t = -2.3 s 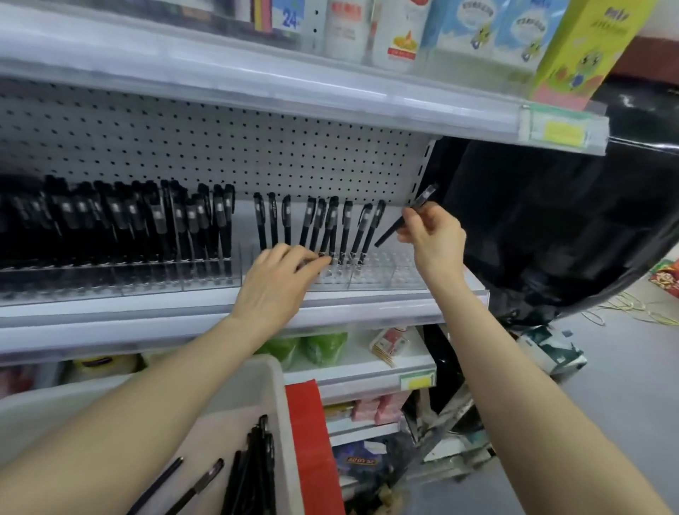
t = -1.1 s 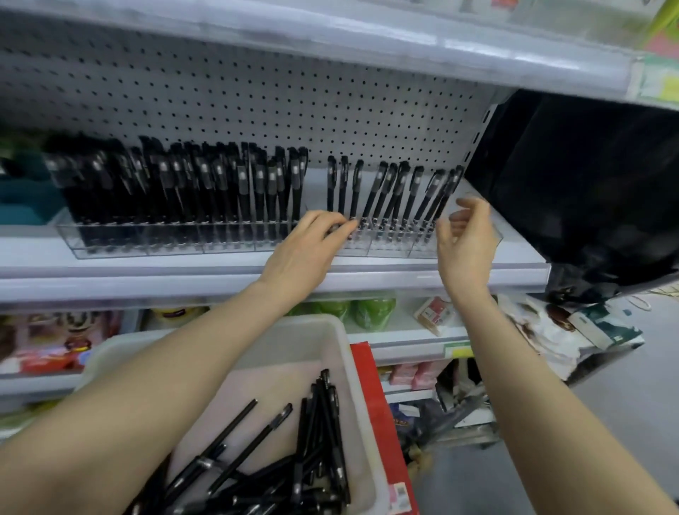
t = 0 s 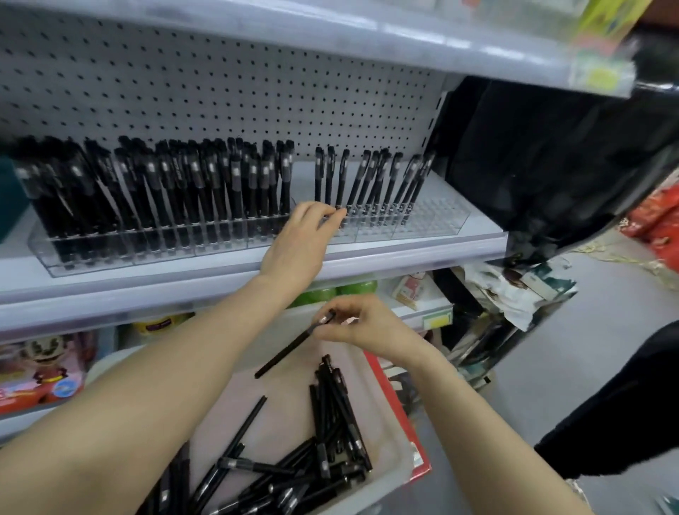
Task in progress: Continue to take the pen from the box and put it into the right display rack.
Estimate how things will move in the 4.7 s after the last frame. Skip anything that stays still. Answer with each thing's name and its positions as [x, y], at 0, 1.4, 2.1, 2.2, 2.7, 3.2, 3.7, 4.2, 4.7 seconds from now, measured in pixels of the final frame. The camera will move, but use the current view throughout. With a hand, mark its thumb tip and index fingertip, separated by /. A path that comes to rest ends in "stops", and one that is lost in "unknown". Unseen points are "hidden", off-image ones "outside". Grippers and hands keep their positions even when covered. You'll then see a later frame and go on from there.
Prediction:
black gel pen: [295, 344] [427, 181] stops
bunch of black pens: [297, 462] [297, 462] [297, 462] [297, 462] [251, 483] [256, 467] [253, 428] [281, 415] [295, 421]
left hand: [306, 246]/[337, 203] [352, 230]/[362, 205] [272, 306]/[279, 288] [247, 353]/[252, 329] [174, 437]/[197, 393] [194, 452]/[195, 404] [194, 480]/[200, 399] [260, 419]/[252, 378] [271, 373]/[270, 365]
right hand: [317, 333]/[316, 327] [431, 173]/[435, 167] [340, 299]/[338, 286] [295, 356]/[289, 340] [232, 443]/[206, 431] [270, 444]/[255, 430] [293, 427]/[281, 387] [320, 385]/[299, 366] [311, 360]/[294, 343]

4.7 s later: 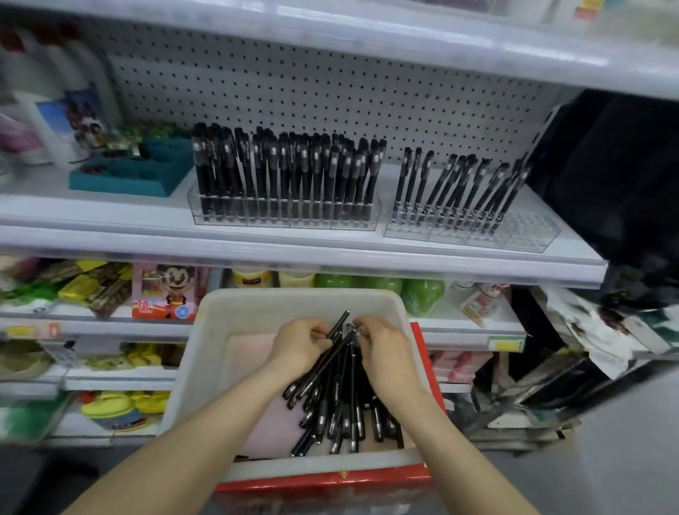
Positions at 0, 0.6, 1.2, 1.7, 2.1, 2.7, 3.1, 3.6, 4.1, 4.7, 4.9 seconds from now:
black gel pen: hidden [338, 287] [451, 234] [585, 179] [549, 175] [532, 193] [506, 186] stops
black gel pen: hidden hidden hidden hidden hidden hidden hidden hidden [366, 310] [520, 196] [528, 177]
bunch of black pens: [342, 391] [344, 376] stops
left hand: [329, 340]/[330, 333] [342, 293]/[338, 287] [412, 239]/[417, 214] [412, 233]/[435, 206] [405, 239]/[432, 209] [399, 232]/[424, 206] [392, 226]/[426, 203] [387, 231]/[428, 200] [378, 229]/[419, 199] [353, 230]/[394, 202] [349, 234]/[391, 204]
right hand: [366, 337]/[354, 318] [381, 293]/[376, 293] [447, 261]/[446, 245] [581, 180]/[586, 176] [548, 173]/[547, 175] [524, 203]/[524, 204] [467, 255]/[468, 245] [352, 355]/[370, 357] [367, 332]/[368, 325] [521, 194]/[520, 198] [533, 174]/[532, 176]

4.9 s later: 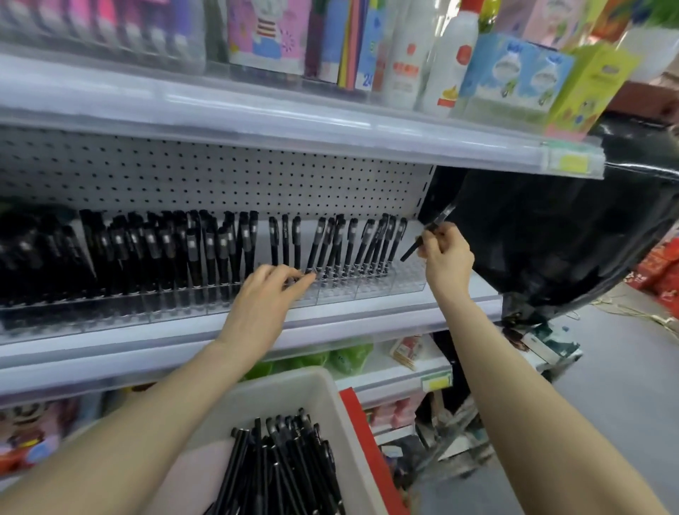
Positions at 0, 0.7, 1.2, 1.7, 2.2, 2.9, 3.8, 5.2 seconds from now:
black gel pen: [426, 234] [402, 243] [405, 245] [405, 245] [405, 245] [405, 245] hidden hidden
black gel pen: hidden hidden hidden hidden hidden [384, 341] [415, 242] [415, 243]
white plastic bin: [239, 451] [239, 451] [239, 451] [239, 451] [294, 472] [299, 456] stops
left hand: [263, 311]/[304, 273] [275, 304]/[304, 272] [273, 300]/[306, 268] [279, 296]/[307, 265] [278, 297]/[308, 266] [306, 290]/[310, 268] [311, 285]/[315, 268] [309, 286]/[316, 268]
right hand: [431, 232]/[430, 233] [403, 250]/[401, 247] [377, 287]/[381, 271] [315, 407]/[313, 394] [331, 410]/[342, 405] [380, 323]/[381, 338] [410, 246]/[414, 255] [337, 418]/[344, 410]

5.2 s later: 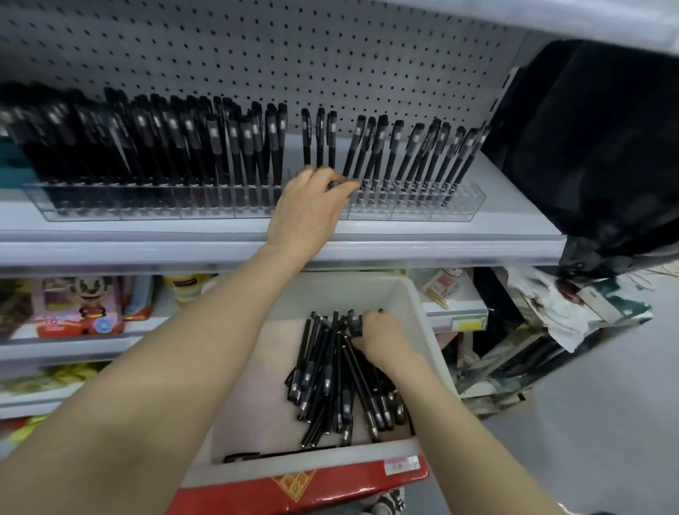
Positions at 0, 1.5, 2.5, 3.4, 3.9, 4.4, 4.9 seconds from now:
black gel pen: hidden [500, 144] [475, 165] stops
black gel pen: hidden hidden hidden hidden [361, 217] [322, 139] [320, 147]
left hand: [340, 199]/[349, 181] [340, 201]/[348, 181] [336, 202]/[349, 180] [290, 212]/[298, 183] [292, 212]/[299, 184] [287, 215]/[297, 186] [281, 220]/[297, 186]
right hand: [358, 337]/[366, 331] [515, 128]/[516, 124] [478, 163]/[476, 164] [339, 335]/[350, 336] [363, 191]/[367, 203] [322, 130]/[327, 141] [309, 150]/[319, 171]

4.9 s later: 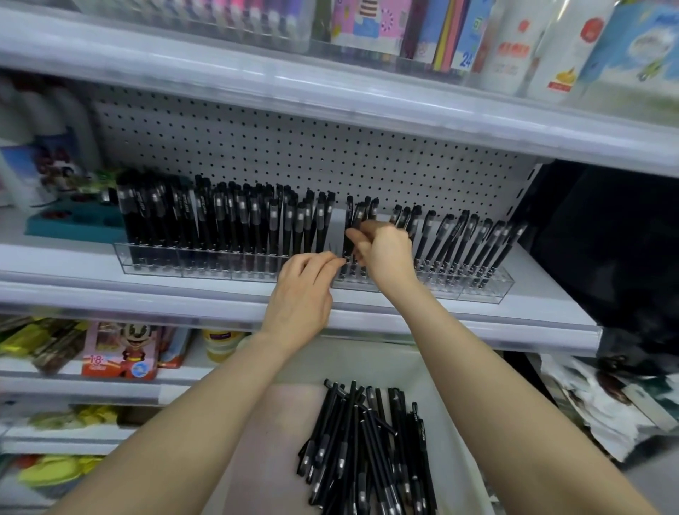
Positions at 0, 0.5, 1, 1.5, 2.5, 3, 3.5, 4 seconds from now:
black gel pen: hidden hidden hidden [384, 321] [367, 235] stops
right hand: [350, 230]/[357, 248] [367, 331]/[371, 340] [357, 409]/[360, 405] [383, 327]/[387, 328] [362, 239]/[366, 246] [366, 258]/[369, 257] [341, 398]/[350, 396] [362, 348]/[361, 341]

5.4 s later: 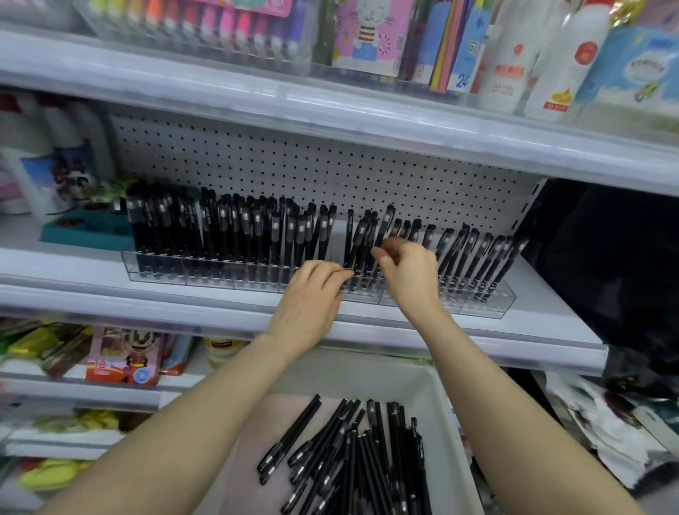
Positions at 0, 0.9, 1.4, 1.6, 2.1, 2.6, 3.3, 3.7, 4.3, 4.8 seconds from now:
black gel pen: hidden hidden hidden hidden [408, 285] [395, 239] [401, 251] [401, 251] [401, 251] hidden
black gel pen: hidden hidden hidden hidden hidden hidden hidden hidden [332, 389] [402, 304]
left hand: [339, 293]/[345, 270] [329, 292]/[343, 269] [324, 295]/[343, 270] stops
right hand: [376, 247]/[377, 254] [354, 352]/[359, 358] [333, 440]/[323, 432] [338, 431]/[335, 425] [407, 282]/[403, 286] [394, 242]/[393, 250] [385, 277]/[391, 277] [323, 417]/[327, 414] [346, 397]/[341, 389] [403, 304]/[400, 304]

